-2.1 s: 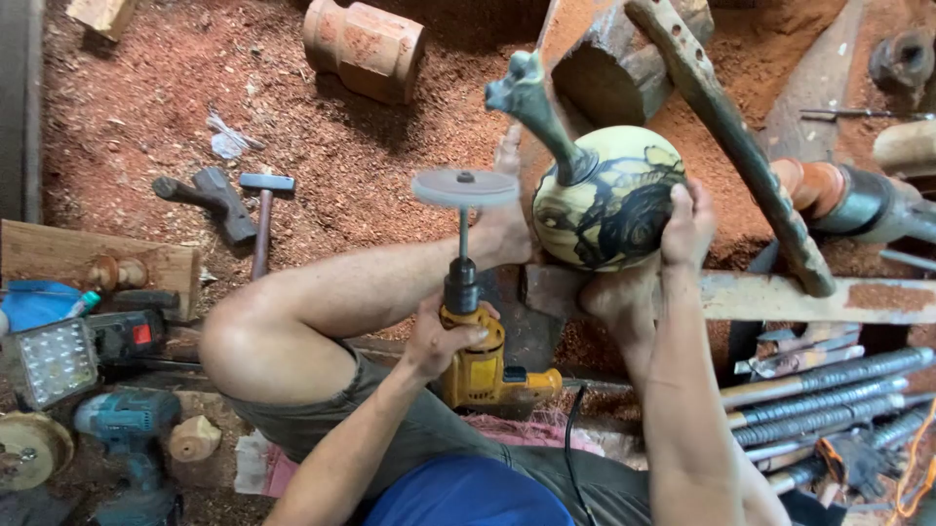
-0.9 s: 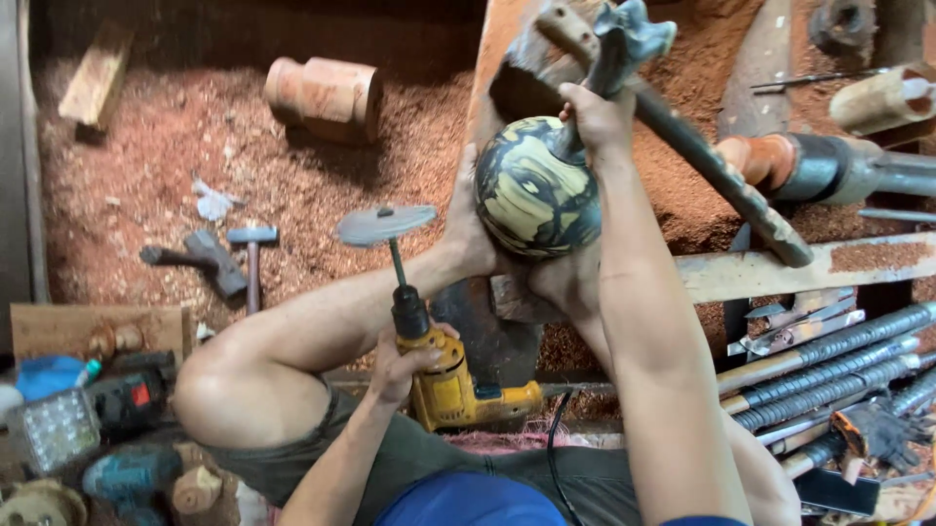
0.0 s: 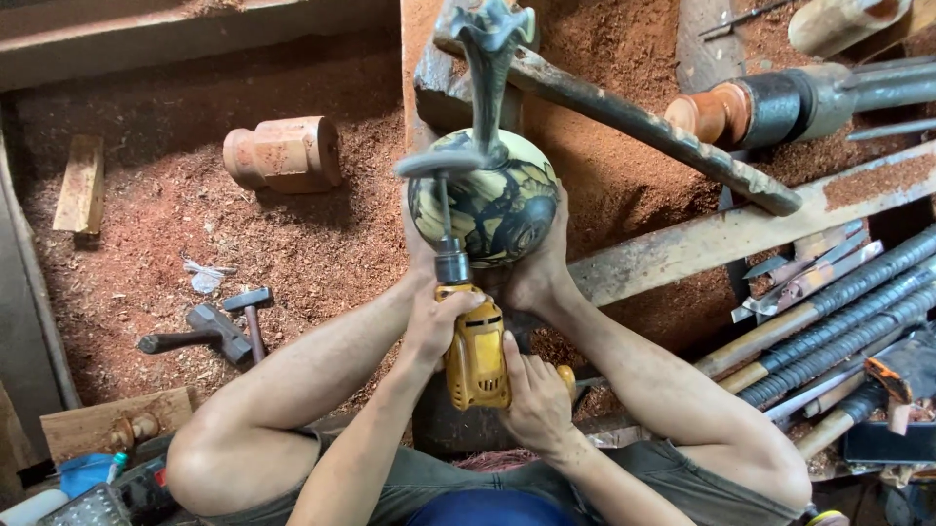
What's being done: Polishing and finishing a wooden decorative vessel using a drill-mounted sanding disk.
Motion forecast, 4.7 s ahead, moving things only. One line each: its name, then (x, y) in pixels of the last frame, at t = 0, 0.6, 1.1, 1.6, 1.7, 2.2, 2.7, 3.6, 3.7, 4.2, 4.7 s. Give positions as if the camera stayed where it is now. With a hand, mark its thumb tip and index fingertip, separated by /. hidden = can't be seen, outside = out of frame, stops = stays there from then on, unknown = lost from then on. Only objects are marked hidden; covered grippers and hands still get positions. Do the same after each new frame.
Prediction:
yellow drill with sanding disk: (472, 339) (470, 349) (554, 337) (482, 348) (508, 341) (455, 334) (532, 318) (496, 349) (522, 336) (503, 369) (528, 345)
left hand: (478, 295)/(472, 290) (474, 305)/(475, 303) (572, 301)/(559, 295) (485, 315)/(491, 298) (517, 305)/(516, 287) (460, 302)/(460, 284) (542, 281)/(535, 266) (493, 309)/(483, 293) (531, 297)/(520, 280) (514, 334)/(507, 314) (548, 303)/(534, 291)
right hand: (500, 385)/(513, 332) (511, 394)/(515, 338) (553, 403)/(594, 344) (510, 403)/(520, 343) (527, 389)/(545, 339) (482, 376)/(495, 324) (540, 366)/(567, 317) (520, 400)/(530, 334) (534, 387)/(556, 329) (524, 410)/(551, 357) (528, 399)/(570, 343)

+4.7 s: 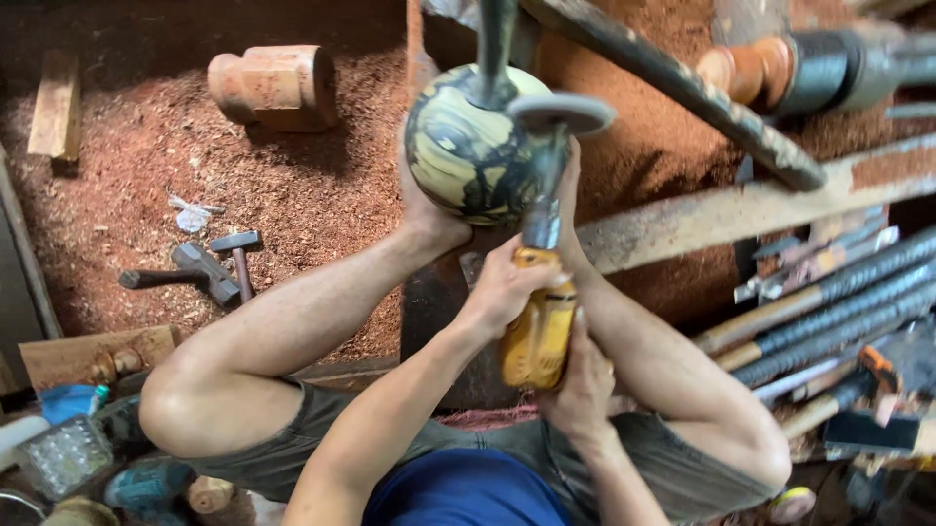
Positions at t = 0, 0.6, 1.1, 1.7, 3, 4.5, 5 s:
yellow drill with sanding disk: (538, 313) (364, 324) (357, 322) (381, 332) (441, 298) (435, 284) (545, 269)
cream and black wooden vase: (483, 140) (471, 127) (453, 149) (439, 120) stops
left hand: (563, 271)/(551, 256) (350, 289)/(370, 280) (342, 288)/(355, 271) (379, 298)/(388, 275) (441, 264)/(444, 243) (432, 260)/(442, 237) (546, 226)/(548, 211)
right hand: (534, 366)/(583, 314) outside (449, 96)/(457, 75) (463, 153)/(473, 174) (481, 339)/(486, 286) (472, 319)/(476, 277) (565, 322)/(588, 262)

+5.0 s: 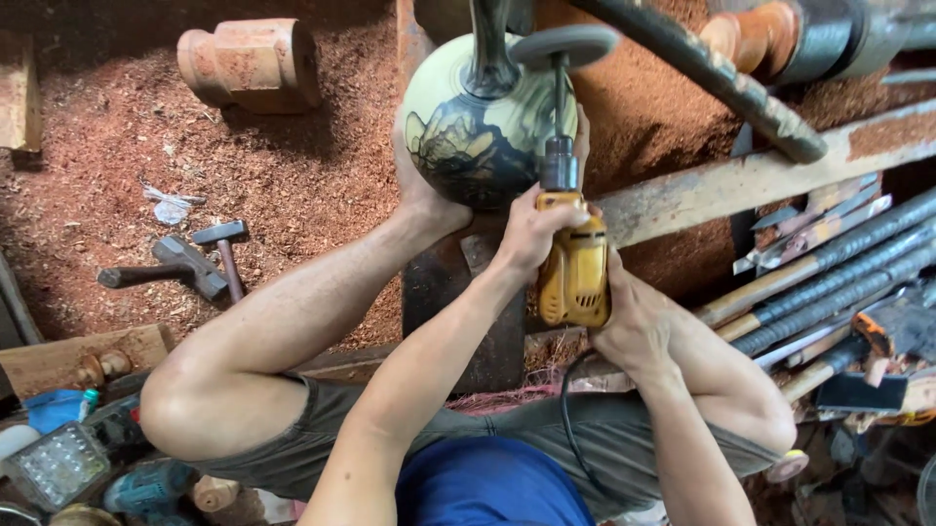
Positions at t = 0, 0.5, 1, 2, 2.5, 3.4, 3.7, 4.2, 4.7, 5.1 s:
yellow drill with sanding disk: (572, 257) (506, 300) (377, 313) (389, 290) (429, 265) (471, 270) (429, 255) (521, 270) (424, 277) (487, 288)
cream and black wooden vase: (486, 117) (486, 117) (469, 93) (452, 110) (476, 110) stops
left hand: (578, 214)/(575, 198) (502, 267)/(505, 243) (360, 276)/(374, 258) (383, 253)/(388, 227) (441, 217)/(431, 156) (487, 220)/(484, 205) (432, 206)/(421, 158) (536, 222)/(530, 211) (427, 232)/(434, 214) (492, 242)/(493, 226)
right hand: (588, 308)/(617, 248) (536, 330)/(551, 286) outside (469, 25)/outside (564, 83)/(493, 90) (584, 85)/(512, 90) (583, 77)/(507, 82) (536, 337)/(566, 260) (471, 338)/(472, 259) (513, 351)/(535, 274)

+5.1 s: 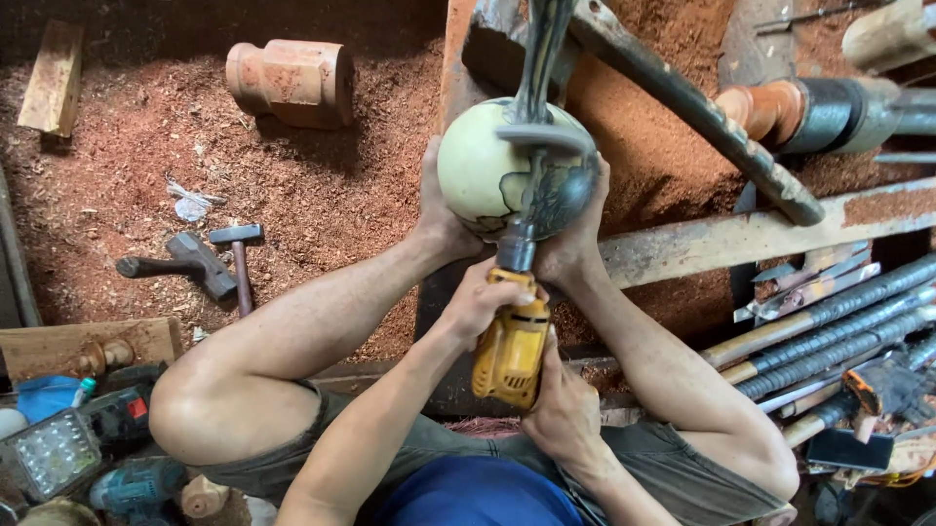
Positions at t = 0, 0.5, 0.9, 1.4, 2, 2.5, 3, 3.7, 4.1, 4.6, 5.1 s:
yellow drill with sanding disk: (513, 336) (410, 374) (404, 362) (416, 370) (462, 371) (468, 379) (478, 392) (500, 407) (511, 387) (484, 379) (463, 329)
left hand: (526, 294)/(526, 280) (409, 350)/(414, 324) (402, 338)/(408, 318) (419, 340)/(426, 324) (452, 349)/(462, 321) (470, 362)/(464, 335) (479, 370)/(475, 348) (505, 409)/(504, 388) (499, 347)/(496, 338) (494, 383)/(490, 360) (481, 316)/(472, 264)
right hand: (528, 400)/(560, 328) (511, 60)/(571, 40) (518, 92)/(534, 79) (512, 87)/(534, 54) (501, 385)/(501, 349) (507, 389)/(507, 355) (504, 386)/(508, 357) (519, 387)/(534, 380) (520, 368)/(538, 349) (514, 367)/(525, 348) (497, 370)/(504, 324)

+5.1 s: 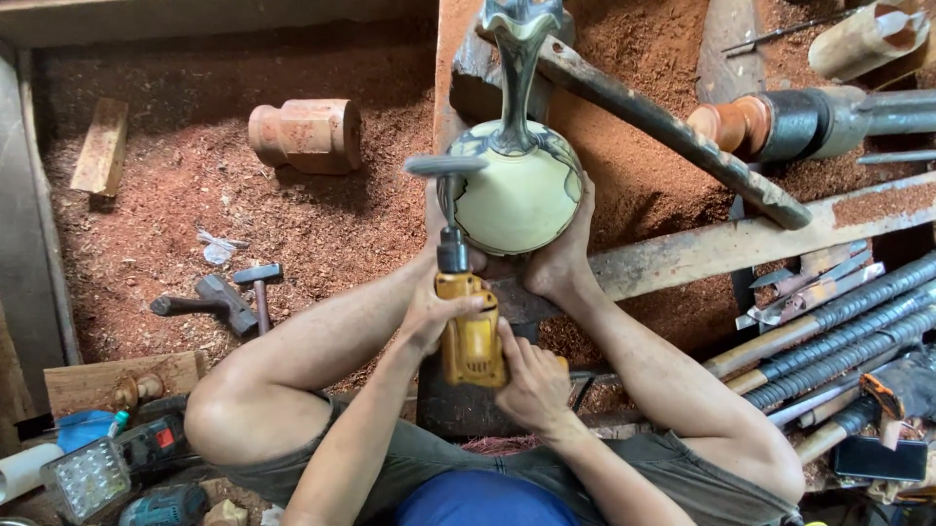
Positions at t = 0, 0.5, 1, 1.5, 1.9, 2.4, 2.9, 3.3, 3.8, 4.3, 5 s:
yellow drill with sanding disk: (468, 324) (457, 315) (554, 300) (513, 311) (505, 303) (522, 309) (486, 318) (605, 292) (489, 322) (429, 300) (432, 323)
left hand: (482, 306)/(473, 263) (474, 280)/(472, 260) (571, 262)/(558, 250) (524, 270)/(515, 257) (516, 259)/(507, 245) (537, 266)/(525, 256) (486, 273)/(475, 263) (611, 245)/(593, 238) (493, 280)/(485, 269) (442, 262)/(445, 253) (435, 280)/(428, 272)
right hand: (505, 367)/(508, 321) (491, 375)/(491, 312) (587, 364)/(592, 295) (557, 373)/(552, 301) (549, 366)/(539, 294) (557, 379)/(564, 302) (535, 366)/(512, 306) (652, 354)/(638, 277) (540, 370)/(518, 312) (462, 372)/(462, 294) (479, 378)/(461, 308)

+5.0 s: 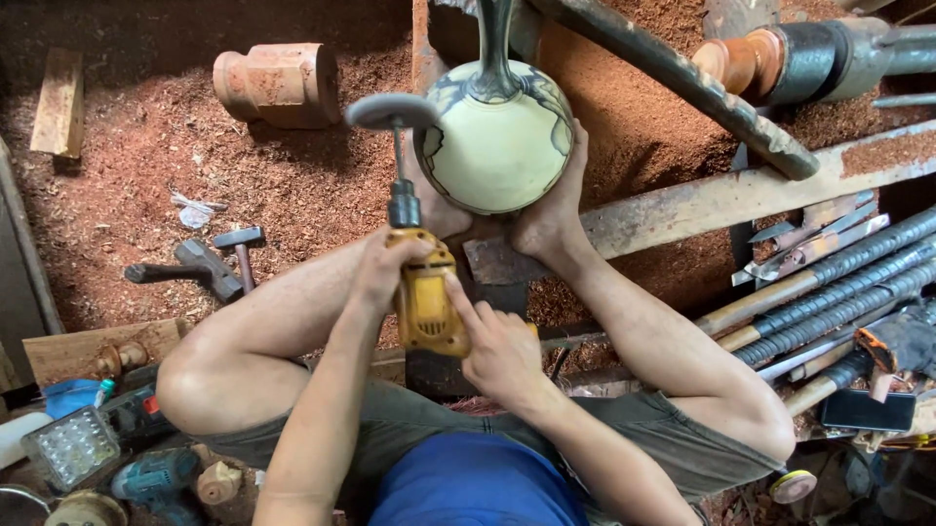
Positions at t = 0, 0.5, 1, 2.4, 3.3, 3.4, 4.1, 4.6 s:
yellow drill with sanding disk: (426, 289) (554, 275) (433, 300) (542, 296) (423, 340) (407, 347) (411, 345) (403, 344)
cream and black wooden vase: (494, 133) (494, 133) (494, 133) (494, 133) (494, 133) (499, 128) (487, 177) (483, 173)
left hand: (428, 246)/(421, 237) (569, 236)/(533, 203) (443, 266)/(431, 249) (567, 259)/(558, 243) (421, 308)/(417, 288) (403, 323)/(402, 298) (404, 314)/(399, 300) (398, 315)/(395, 302)
right hand: (475, 344)/(456, 273) (552, 336)/(581, 277) (484, 348)/(463, 289) (552, 362)/(582, 302) (481, 311)/(484, 226) (517, 121)/(566, 68) (434, 36)/(473, 29) (443, 48)/(469, 28)

